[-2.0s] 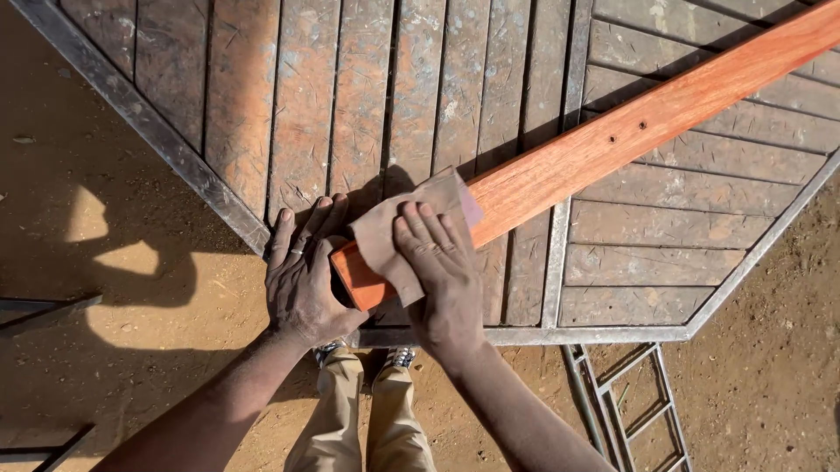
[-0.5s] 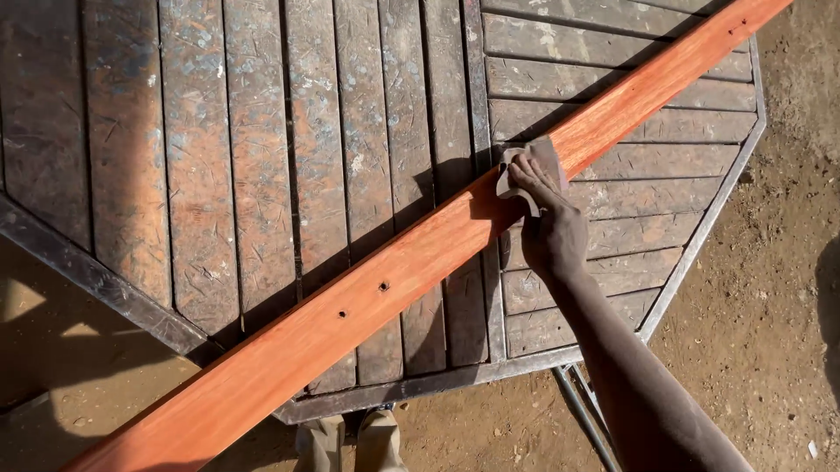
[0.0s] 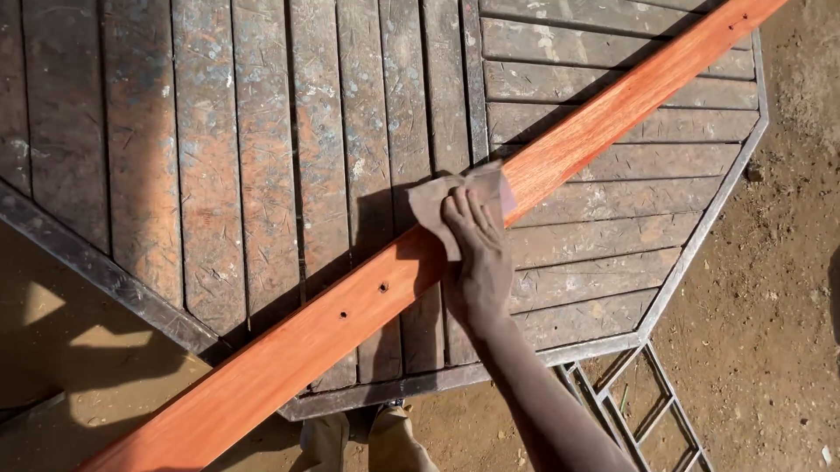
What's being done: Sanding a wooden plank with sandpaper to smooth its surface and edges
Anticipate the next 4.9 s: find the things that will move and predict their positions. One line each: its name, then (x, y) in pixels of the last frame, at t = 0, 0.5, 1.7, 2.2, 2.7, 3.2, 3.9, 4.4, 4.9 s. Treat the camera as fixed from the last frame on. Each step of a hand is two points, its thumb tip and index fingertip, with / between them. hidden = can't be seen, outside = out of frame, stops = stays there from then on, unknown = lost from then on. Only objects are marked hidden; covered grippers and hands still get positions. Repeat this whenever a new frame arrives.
long orange wooden plank: hidden (534, 190) (586, 145) (578, 159) (616, 126) (580, 154) (586, 148) (567, 172) (679, 109)
folded tan sandpaper sheet: (458, 206) (467, 228) (729, 40) (653, 81) (604, 143) (550, 206) (721, 47) (594, 184) (754, 47)
right hand: (471, 234)/(465, 202) (496, 260)/(466, 220) (694, 73)/(690, 54) (644, 124)/(637, 83) (631, 173)/(600, 145) (574, 225)/(542, 206) (699, 83)/(684, 66) (607, 224)/(583, 187) (742, 87)/(727, 56)

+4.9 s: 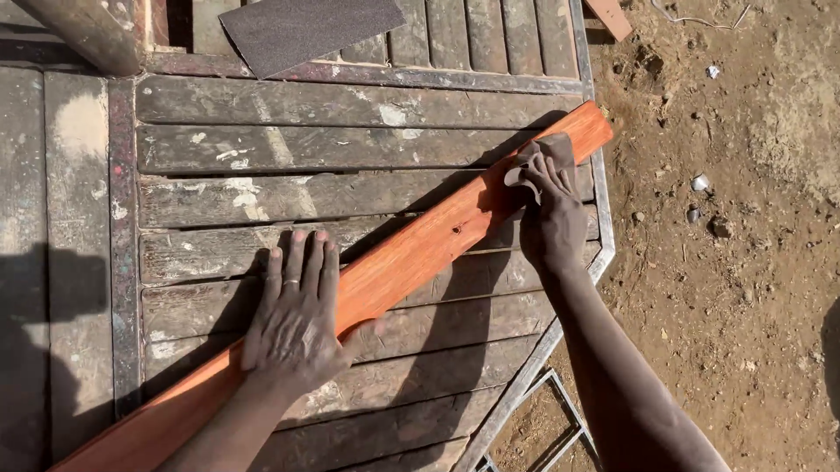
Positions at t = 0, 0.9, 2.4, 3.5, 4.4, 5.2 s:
long orange wooden plank: (381, 281) (395, 264) (429, 241) (435, 232) (417, 249) (409, 264)
folded tan sandpaper sheet: (541, 163) (442, 195) (577, 138) (589, 108) (617, 111) (535, 143)
left hand: (377, 317)/(327, 240) (386, 321)/(338, 238) (379, 323)/(338, 247) (376, 325)/(336, 246) (376, 326)/(336, 251) (367, 331)/(331, 257)
right hand: (535, 212)/(508, 174) (476, 240)/(448, 197) (562, 179)/(560, 157) (582, 157)/(570, 134) (573, 155)/(569, 131) (535, 188)/(529, 156)

